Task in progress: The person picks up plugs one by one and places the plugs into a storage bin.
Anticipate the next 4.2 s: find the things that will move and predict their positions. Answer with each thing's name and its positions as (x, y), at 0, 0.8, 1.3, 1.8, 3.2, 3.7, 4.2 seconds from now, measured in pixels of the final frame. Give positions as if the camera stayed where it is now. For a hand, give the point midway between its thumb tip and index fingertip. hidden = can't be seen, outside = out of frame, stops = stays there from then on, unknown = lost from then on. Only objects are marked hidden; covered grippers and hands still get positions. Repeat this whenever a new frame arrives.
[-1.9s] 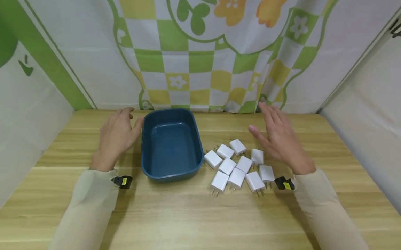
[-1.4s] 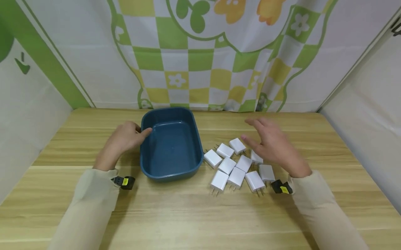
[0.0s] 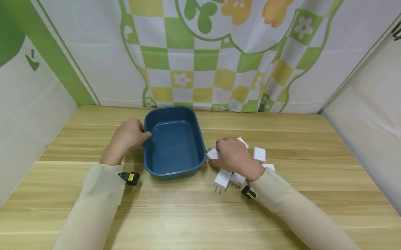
dark blue storage bin: (175, 142) (175, 143) (178, 145) (186, 148) stops
white charger plug: (214, 156) (220, 150) (228, 143) (232, 140) (205, 126) (197, 124) (195, 126)
left hand: (142, 136) (142, 136) (148, 139) (153, 139) stops
right hand: (209, 159) (213, 154) (219, 145) (224, 141) (198, 128) (192, 128) (191, 129)

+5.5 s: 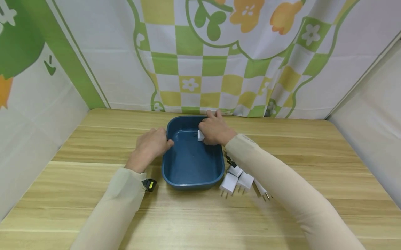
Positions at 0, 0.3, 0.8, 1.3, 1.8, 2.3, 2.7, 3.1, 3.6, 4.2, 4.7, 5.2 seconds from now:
right hand: (200, 137) (200, 137) (200, 136) (196, 130) (208, 129) (218, 133) (223, 139) (226, 149) (228, 157) (228, 158) (228, 157) (231, 153)

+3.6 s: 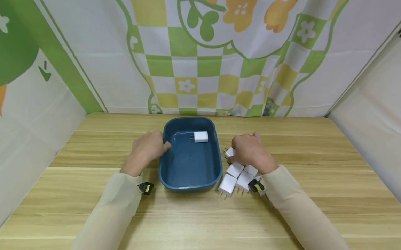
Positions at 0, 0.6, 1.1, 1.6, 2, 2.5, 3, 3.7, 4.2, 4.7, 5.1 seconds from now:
white charger plug: (231, 153) (230, 153) (230, 153) (232, 149) (233, 147) (234, 142) (229, 134) (209, 132) (200, 140) (200, 144) (199, 146)
right hand: (226, 158) (226, 159) (226, 158) (229, 154) (228, 153) (228, 147) (222, 138) (201, 135) (195, 141) (195, 145) (195, 147)

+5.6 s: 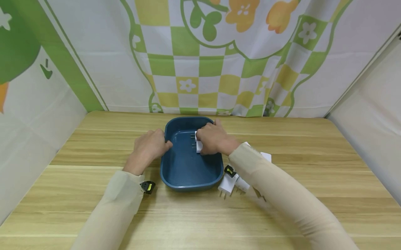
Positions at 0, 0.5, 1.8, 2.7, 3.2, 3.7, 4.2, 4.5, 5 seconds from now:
right hand: (196, 148) (194, 147) (193, 145) (195, 142) (202, 142) (209, 144) (215, 140) (224, 134) (236, 142)

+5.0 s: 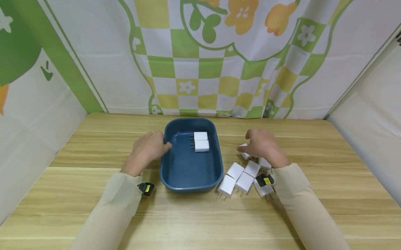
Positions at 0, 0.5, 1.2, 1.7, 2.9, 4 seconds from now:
white charger plug: (245, 151) (244, 149) (243, 148) (241, 145) (229, 134) (185, 128)
right hand: (236, 143) (237, 153) (237, 152) (235, 147) (223, 134) (180, 128)

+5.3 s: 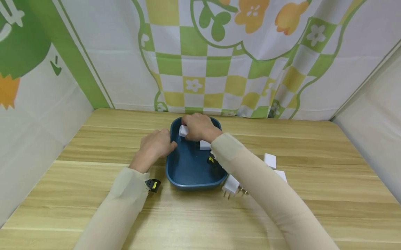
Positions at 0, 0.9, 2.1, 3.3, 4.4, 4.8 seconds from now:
right hand: (180, 131) (179, 132) (181, 136) (189, 129) (218, 139) (233, 137)

